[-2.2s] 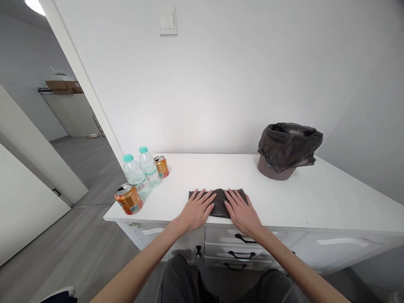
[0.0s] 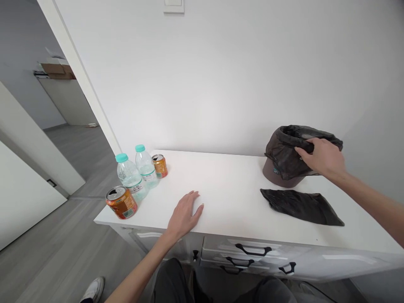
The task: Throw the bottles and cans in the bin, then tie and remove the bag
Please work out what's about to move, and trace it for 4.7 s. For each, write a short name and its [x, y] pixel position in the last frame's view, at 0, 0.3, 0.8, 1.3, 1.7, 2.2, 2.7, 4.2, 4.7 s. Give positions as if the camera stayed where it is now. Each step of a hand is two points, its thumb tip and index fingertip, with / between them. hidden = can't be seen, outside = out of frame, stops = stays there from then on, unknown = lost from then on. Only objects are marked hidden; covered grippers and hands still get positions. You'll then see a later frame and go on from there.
brown plastic bin: [290, 162] [282, 156] [233, 170] [224, 174] stops
translucent black bin liner: [297, 150] [290, 144] [238, 158] [227, 163] stops
left hand: [201, 206]/[200, 195] [201, 206]/[200, 195] [200, 204]/[198, 194] [194, 199]/[192, 189] [194, 200]/[192, 191] [195, 200]/[193, 191] [194, 202]/[193, 193] [179, 189]/[177, 177] [145, 167]/[129, 151]
right hand: [298, 148]/[305, 142] [294, 147]/[299, 142] [259, 164]/[258, 158] [241, 171]/[240, 166] [273, 184]/[273, 179] [258, 200]/[256, 202] stops

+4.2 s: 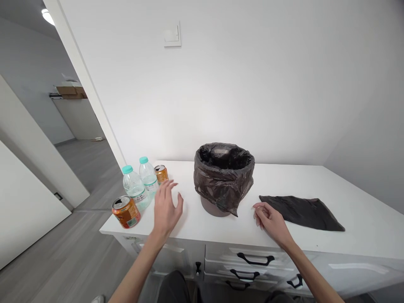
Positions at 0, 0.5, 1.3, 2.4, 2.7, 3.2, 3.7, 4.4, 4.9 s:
clear bottle with teal cap: [135, 188] [135, 188] [147, 163] [226, 170] [226, 170] [226, 170] hidden hidden hidden
clear bottle with teal cap: [149, 178] [149, 178] [149, 178] [149, 178] [149, 178] [149, 165] [208, 151] [212, 164] [212, 164]
left hand: [181, 197]/[179, 186] [149, 177]/[135, 163] [174, 170]/[141, 152] [184, 167]/[182, 151] [160, 166]/[150, 152] [160, 164]/[158, 150] [210, 158]/[221, 143] [167, 175]/[161, 162] [168, 177]/[165, 172]

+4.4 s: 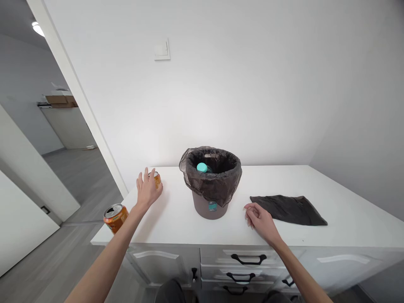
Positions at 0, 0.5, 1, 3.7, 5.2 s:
orange soda can: [156, 180] [157, 182] [156, 185] [227, 182] [227, 182]
orange soda can: [116, 219] [116, 219] [116, 219] [181, 150] [215, 166]
left hand: [161, 182]/[154, 169] [161, 184]/[159, 179] [166, 188]/[162, 177] [185, 156]/[170, 140] [218, 172]/[218, 161]

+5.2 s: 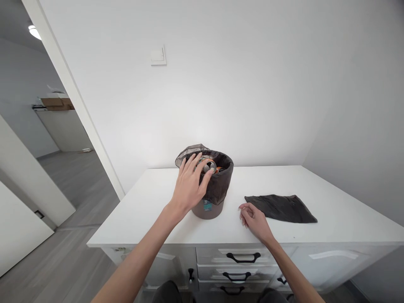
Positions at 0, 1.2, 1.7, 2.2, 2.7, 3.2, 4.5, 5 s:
translucent black bin liner: [213, 175] [199, 193] [204, 176] [207, 177] [211, 178] [209, 175] [143, 168] [195, 182]
orange soda can: [207, 167] [196, 184] [196, 184] [196, 184] hidden hidden hidden hidden
left hand: [211, 173]/[211, 163] [179, 169]/[162, 153] [153, 154]/[148, 148] unknown
right hand: [241, 210]/[240, 210] [230, 190]/[228, 200] [265, 158]/[263, 163] [286, 160]/[296, 170] [249, 191]/[251, 185] [240, 157]/[231, 156] unknown

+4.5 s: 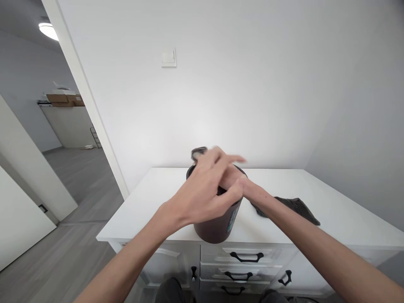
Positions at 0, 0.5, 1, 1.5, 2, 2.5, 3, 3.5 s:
translucent black bin liner: [201, 157] [226, 173] [229, 180] [226, 181] [223, 180] [219, 185] [216, 181] [223, 171]
left hand: [239, 182]/[243, 170] [217, 175]/[211, 171] [219, 177]/[226, 182] [214, 171]/[216, 174] [222, 155]/[224, 169] [194, 160]/[193, 166] [213, 149]/[209, 162] [168, 173]/[172, 177]

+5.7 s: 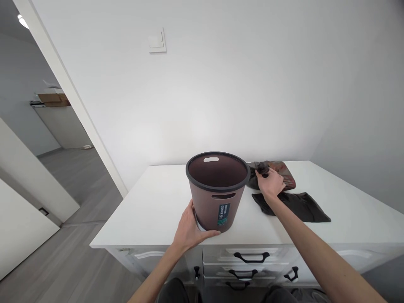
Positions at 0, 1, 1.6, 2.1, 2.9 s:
spare black trash bag: [295, 206] [301, 237] hidden outside hidden
brown plastic bin: [217, 194] [216, 194] [223, 203] stops
translucent black bin liner: [273, 175] [275, 184] stops
left hand: [217, 232]/[197, 197] [215, 235]/[192, 198] outside outside/[232, 295] outside
right hand: [260, 171]/[261, 173] [267, 229]/[265, 217] outside/[274, 288] outside/[267, 291] outside

